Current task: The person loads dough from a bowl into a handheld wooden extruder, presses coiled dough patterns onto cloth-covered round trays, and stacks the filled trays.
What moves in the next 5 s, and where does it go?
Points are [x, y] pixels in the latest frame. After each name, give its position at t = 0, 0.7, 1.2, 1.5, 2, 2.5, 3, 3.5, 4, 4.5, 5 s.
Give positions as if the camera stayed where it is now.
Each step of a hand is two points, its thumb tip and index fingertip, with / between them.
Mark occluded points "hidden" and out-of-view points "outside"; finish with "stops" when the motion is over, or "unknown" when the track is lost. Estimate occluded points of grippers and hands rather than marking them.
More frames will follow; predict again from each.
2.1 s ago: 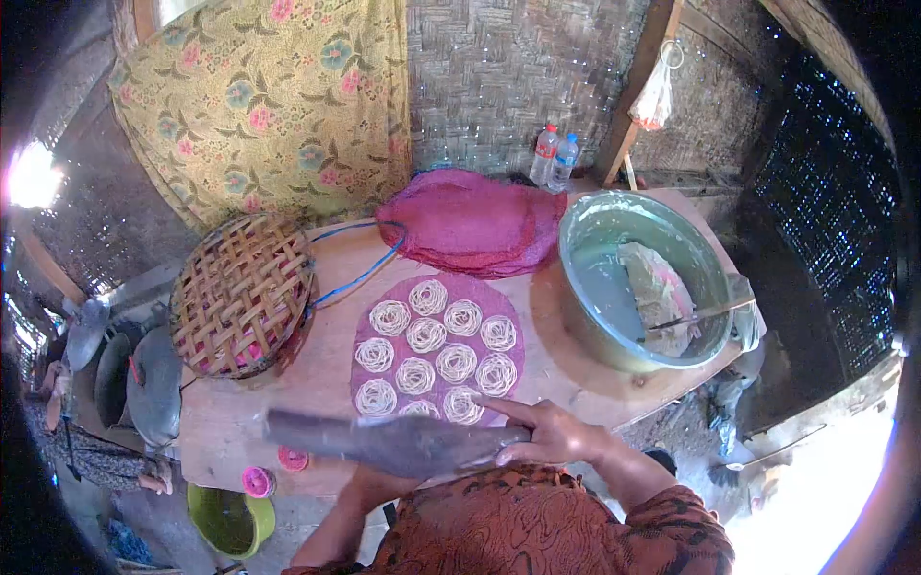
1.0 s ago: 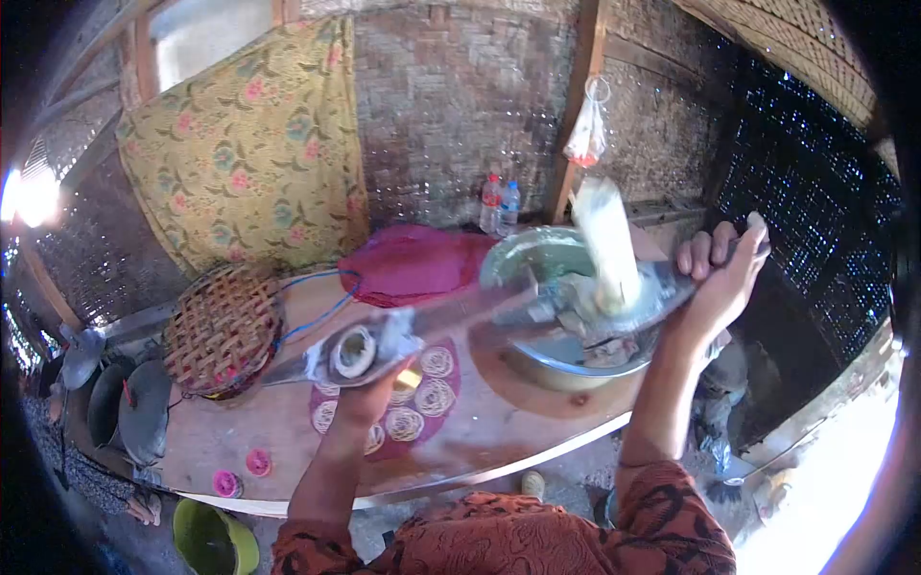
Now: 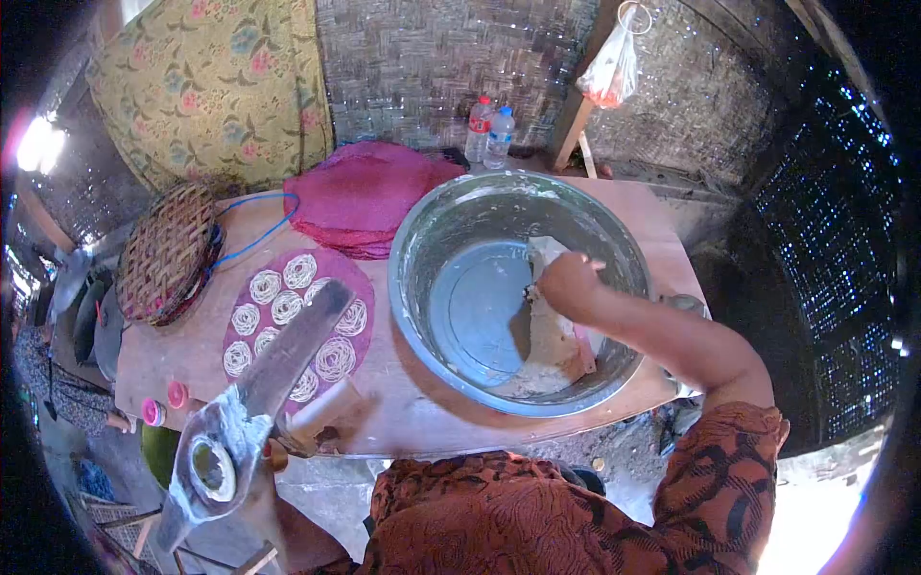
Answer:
wooden extruder body with brass barrel: [219, 460] [224, 450] [220, 439] [228, 435] [215, 388] [562, 225] [536, 194] [551, 193] [555, 189] [560, 201] [538, 173]
wooden extruder plunger with white piston: [309, 428] [314, 423] [317, 419] [316, 418] [298, 398] [375, 259] [372, 254] [370, 250] hidden hidden hidden
dough-covered spatula: [547, 285] [534, 321] [543, 356] [535, 329] [551, 346] [638, 288] [717, 294] [727, 271] [717, 278] [688, 286] [642, 238]
scoop of pale dough: hidden hidden [514, 376] [507, 338] [516, 353] [588, 205] [555, 182] [574, 180] [574, 179] [578, 191] [552, 170]
left hand: [239, 452]/[214, 437] [251, 431]/[225, 416] [251, 423]/[223, 408] [252, 424]/[223, 406] [249, 371]/[220, 339] [585, 240]/[551, 190] [549, 190]/[548, 176] [598, 222]/[570, 172] [535, 137]/[573, 155] [559, 186]/[570, 181] [546, 158]/[538, 148]
right hand: [565, 290]/[565, 285] [581, 314]/[578, 315] [559, 359]/[552, 357] [567, 316]/[566, 310] [600, 332]/[586, 324] [678, 335]/[645, 311] [765, 351]/[770, 318] [774, 334]/[779, 295] [763, 334]/[764, 306] [744, 336]/[742, 306] [673, 306]/[680, 261]

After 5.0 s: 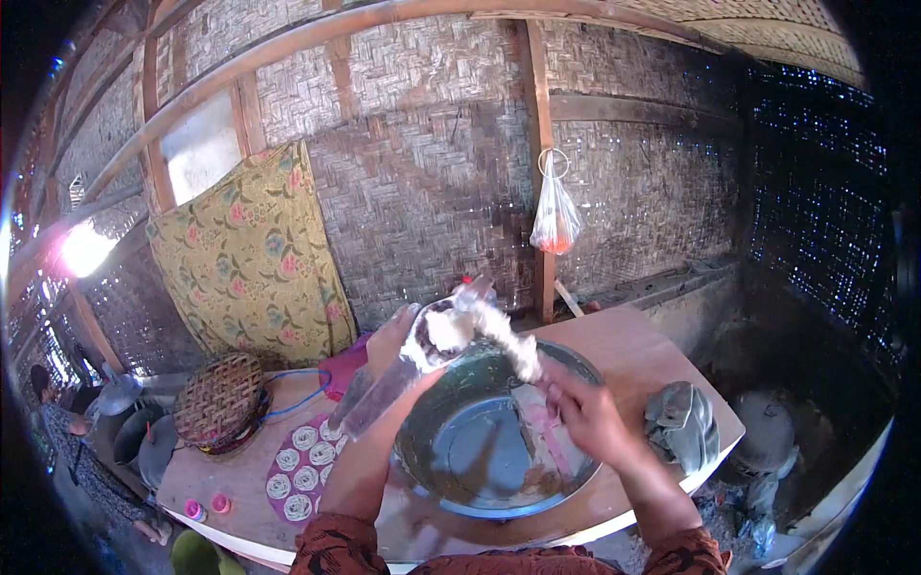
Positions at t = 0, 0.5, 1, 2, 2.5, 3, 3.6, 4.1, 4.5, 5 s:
wooden extruder body with brass barrel: [437, 335] [367, 337] [145, 548] [146, 530] [114, 494] [133, 472] [144, 478] [139, 465] [184, 394] [271, 466]
wooden extruder plunger with white piston: hidden hidden [238, 556] [228, 544] [173, 506] [175, 482] [192, 485] [188, 478] [234, 454] [285, 453]
large green plastic basin: [498, 431] [498, 431] [504, 431] [573, 397] [561, 397] stops
dough-covered spatula: [521, 355] [532, 446] [547, 439] stops
round pink cloth with dough coils: [317, 469] [317, 469] [317, 469] [317, 469] [317, 469] [285, 463] [292, 472] [276, 462] stops
scoop of pale dough: [446, 331] [369, 334] [268, 419] [141, 532] [134, 499] [130, 474] [140, 480] [134, 468] [189, 471] [272, 466]
left hand: [435, 325]/[438, 319] [371, 333]/[354, 320] [167, 523]/[157, 515] [168, 520]/[153, 512] [130, 492]/[121, 484] [146, 469]/[142, 461] [161, 475]/[158, 467] [156, 464]/[153, 456] [186, 391]/[191, 388] [274, 479]/[281, 460]
right hand: [549, 394]/[537, 361] [566, 447]/[544, 434] [585, 349]/[584, 354] [662, 435]/[655, 429] [320, 532]/[316, 523] [289, 523]/[293, 520] [363, 437]/[371, 435] [410, 461]/[416, 460] [275, 444]/[269, 465] [274, 446]/[300, 434]

